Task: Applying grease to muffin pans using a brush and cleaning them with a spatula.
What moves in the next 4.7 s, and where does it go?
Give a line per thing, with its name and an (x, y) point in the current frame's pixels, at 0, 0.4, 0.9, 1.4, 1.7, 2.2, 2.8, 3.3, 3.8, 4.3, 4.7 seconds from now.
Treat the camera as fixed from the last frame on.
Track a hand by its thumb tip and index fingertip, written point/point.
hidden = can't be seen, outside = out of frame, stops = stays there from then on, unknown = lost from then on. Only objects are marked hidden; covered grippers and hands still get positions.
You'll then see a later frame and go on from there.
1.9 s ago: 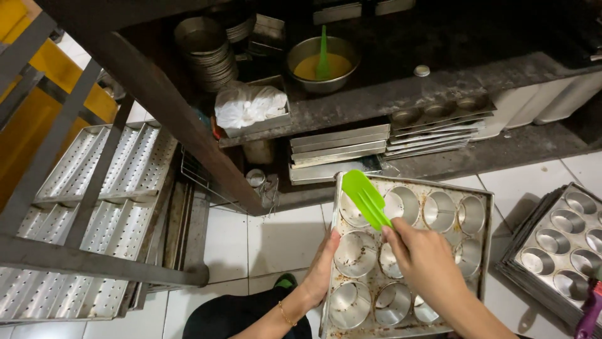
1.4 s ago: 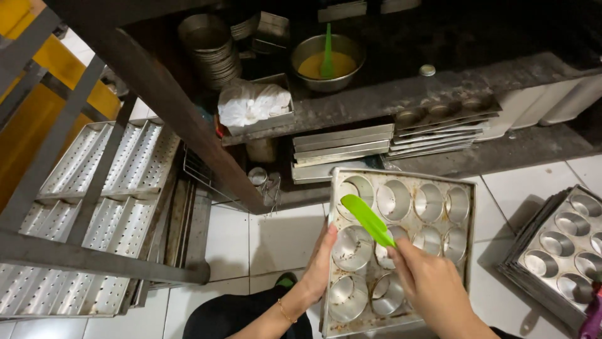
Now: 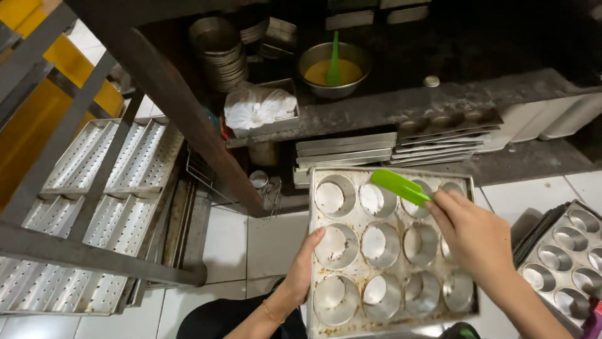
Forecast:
twelve-cup metal muffin pan: (395, 247) (404, 256) (407, 266) (405, 271) (408, 274) (392, 252) (393, 257) (382, 248) (377, 240) (376, 232) (379, 252)
green spatula: (425, 201) (440, 204) (414, 204) (405, 195) (396, 199) (429, 201) (419, 214) (409, 237) (399, 234) (450, 222) (433, 206)
left hand: (318, 229)/(342, 228) (319, 234)/(347, 239) (328, 236)/(355, 245) (332, 240)/(353, 247) (334, 239)/(354, 245) (316, 233)/(338, 235) (325, 244)/(336, 231) (336, 249)/(332, 219) (326, 244)/(327, 220) (305, 231)/(320, 217) (299, 236)/(320, 238)
right hand: (430, 207)/(438, 204) (450, 218)/(450, 212) (419, 213)/(419, 206) (403, 204)/(405, 200) (401, 209)/(401, 201) (423, 204)/(428, 210) (417, 220)/(429, 223) (410, 241)/(420, 245) (400, 244)/(413, 248) (449, 225)/(455, 230) (430, 208)/(437, 209)

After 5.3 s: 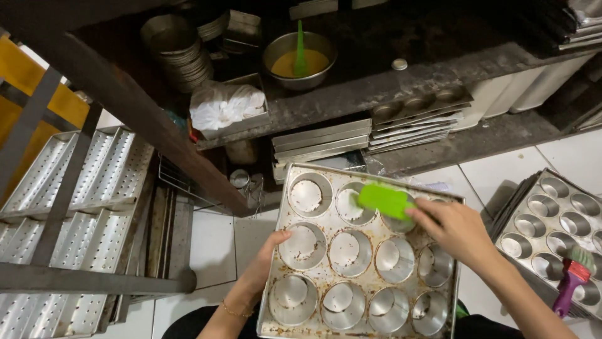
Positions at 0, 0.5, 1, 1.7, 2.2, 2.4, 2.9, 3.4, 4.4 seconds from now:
twelve-cup metal muffin pan: (367, 255) (363, 240) (367, 249) (368, 269) (362, 260) (367, 257) (375, 260) (368, 239) (371, 214)
green spatula: (412, 207) (412, 227) (406, 217) (391, 226) (400, 219) (388, 222) (378, 222) (381, 237) (344, 270)
left hand: (285, 232)/(309, 240) (279, 225)/(306, 229) (293, 227)/(316, 234) (309, 239)/(323, 226) (298, 223)/(324, 227) (299, 222)/(326, 222) (304, 221)/(332, 221) (290, 213)/(321, 210) (285, 218)/(313, 208)
right hand: (411, 214)/(420, 216) (412, 229)/(418, 226) (402, 223)/(411, 219) (397, 231)/(395, 221) (398, 229)/(410, 223) (385, 231)/(396, 228) (376, 230)/(387, 227) (379, 251)/(387, 246) (350, 279)/(357, 271)

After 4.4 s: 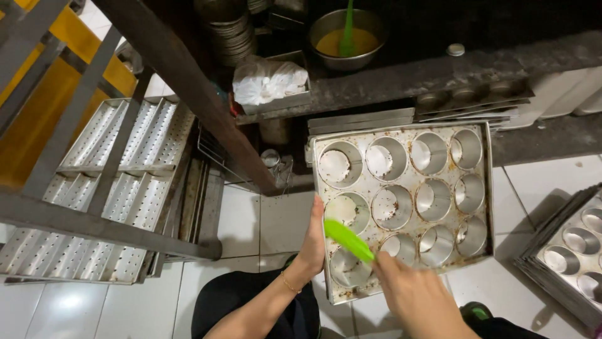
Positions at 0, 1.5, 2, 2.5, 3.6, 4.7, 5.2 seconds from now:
twelve-cup metal muffin pan: (406, 205) (392, 203) (384, 186) (407, 219) (407, 245) (394, 202) (395, 188)
green spatula: (372, 258) (379, 272) (390, 268) (392, 235) (387, 241) (409, 261) (492, 250)
left hand: (317, 199)/(345, 192) (314, 193)/(338, 184) (301, 186)/(320, 174) (334, 192)/(348, 186) (353, 202)/(369, 191) (314, 179)/(340, 173) (308, 193)/(322, 183)
right hand: (377, 268)/(385, 261) (386, 281)/(389, 271) (396, 280)/(403, 272) (395, 242)/(404, 235) (405, 237)/(392, 234) (413, 271)/(419, 258) (493, 258)/(501, 247)

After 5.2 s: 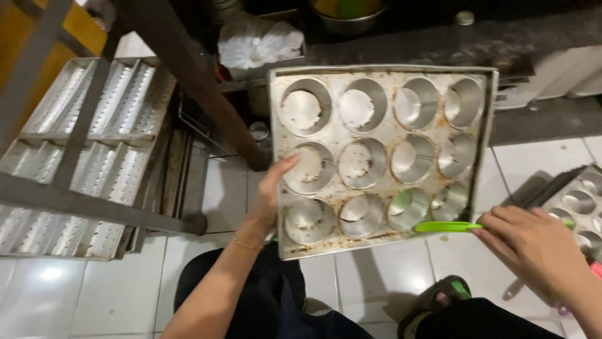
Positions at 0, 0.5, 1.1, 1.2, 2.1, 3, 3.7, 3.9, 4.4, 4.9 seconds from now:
twelve-cup metal muffin pan: (384, 162) (386, 163) (399, 157) (398, 154) (405, 173) (396, 171) (400, 164) (397, 157) (392, 157) (405, 176)
green spatula: (475, 227) (402, 234) (386, 239) (390, 238) (416, 203) (395, 244) (387, 217) (396, 207) (424, 208) (413, 202)
left hand: (293, 164)/(307, 155) (298, 167)/(314, 163) (311, 163)/(327, 158) (309, 162)/(326, 158) (313, 153)/(341, 150) (313, 152)/(338, 149) (324, 167)/(340, 153) (318, 169)/(332, 152) (305, 161)/(328, 149) (310, 151)/(338, 150)
right hand: (475, 235)/(484, 224) (405, 240)/(413, 230) (384, 246)/(395, 240) (389, 244)/(400, 238) (406, 216)/(422, 211) (395, 247)/(410, 244) (385, 224)/(395, 223) (391, 215)/(401, 222) (412, 215)/(427, 217) (404, 210)/(420, 209)

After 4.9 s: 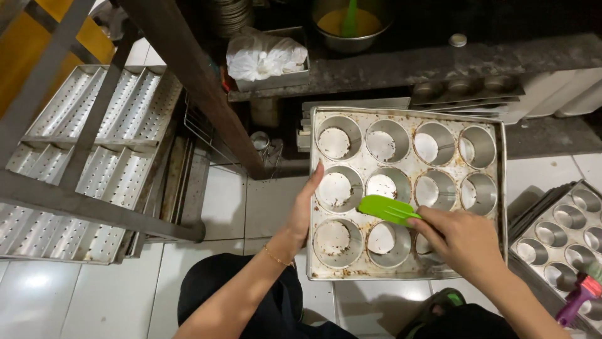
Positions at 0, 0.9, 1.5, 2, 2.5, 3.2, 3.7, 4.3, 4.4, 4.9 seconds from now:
twelve-cup metal muffin pan: (409, 192) (390, 186) (401, 202) (395, 217) (396, 221) (380, 171) (363, 154) (391, 168) (389, 166) (388, 157)
green spatula: (417, 218) (435, 210) (431, 218) (405, 231) (401, 234) (402, 239) (414, 251) (402, 247) (419, 238) (415, 235)
left hand: (318, 166)/(345, 166) (317, 166)/(328, 158) (333, 168)/(348, 165) (356, 183)/(358, 169) (367, 190)/(369, 170) (300, 159)/(318, 152) (277, 162)/(299, 147) (296, 165)/(320, 157) (294, 162)/(322, 155) (290, 163)/(320, 151)
right hand: (408, 225)/(423, 225) (429, 220)/(445, 218) (425, 226)/(439, 220) (418, 231)/(413, 220) (431, 232)/(398, 223) (402, 250)/(418, 252) (421, 260)/(431, 256) (396, 251)/(413, 245) (409, 245)/(428, 239) (409, 240)/(430, 247)

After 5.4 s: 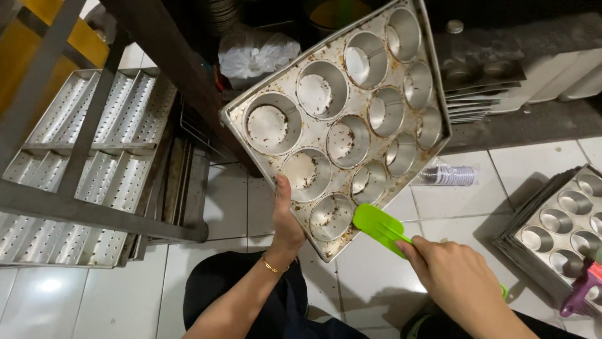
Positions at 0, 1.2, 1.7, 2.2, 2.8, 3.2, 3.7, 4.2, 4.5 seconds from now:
twelve-cup metal muffin pan: (356, 134) (380, 173) (375, 173) (391, 178) (377, 171) (369, 170) (368, 170) (358, 158) (359, 158)
green spatula: (406, 245) (412, 212) (407, 222) (439, 206) (396, 224) (400, 227) (429, 217) (419, 211) (407, 209)
left hand: (277, 176)/(296, 160) (308, 192)/(324, 181) (309, 199)/(321, 187) (307, 183)/(327, 174) (307, 193)/(317, 182) (298, 192)/(316, 180) (288, 188)/(313, 176) (279, 186)/(305, 173) (283, 189)/(307, 175)
right hand: (402, 249)/(417, 252) (414, 214)/(425, 217) (409, 224)/(416, 226) (434, 216)/(447, 213) (415, 240)/(409, 221) (417, 242)/(411, 224) (433, 226)/(434, 221) (415, 215)/(418, 221) (404, 214)/(412, 220)

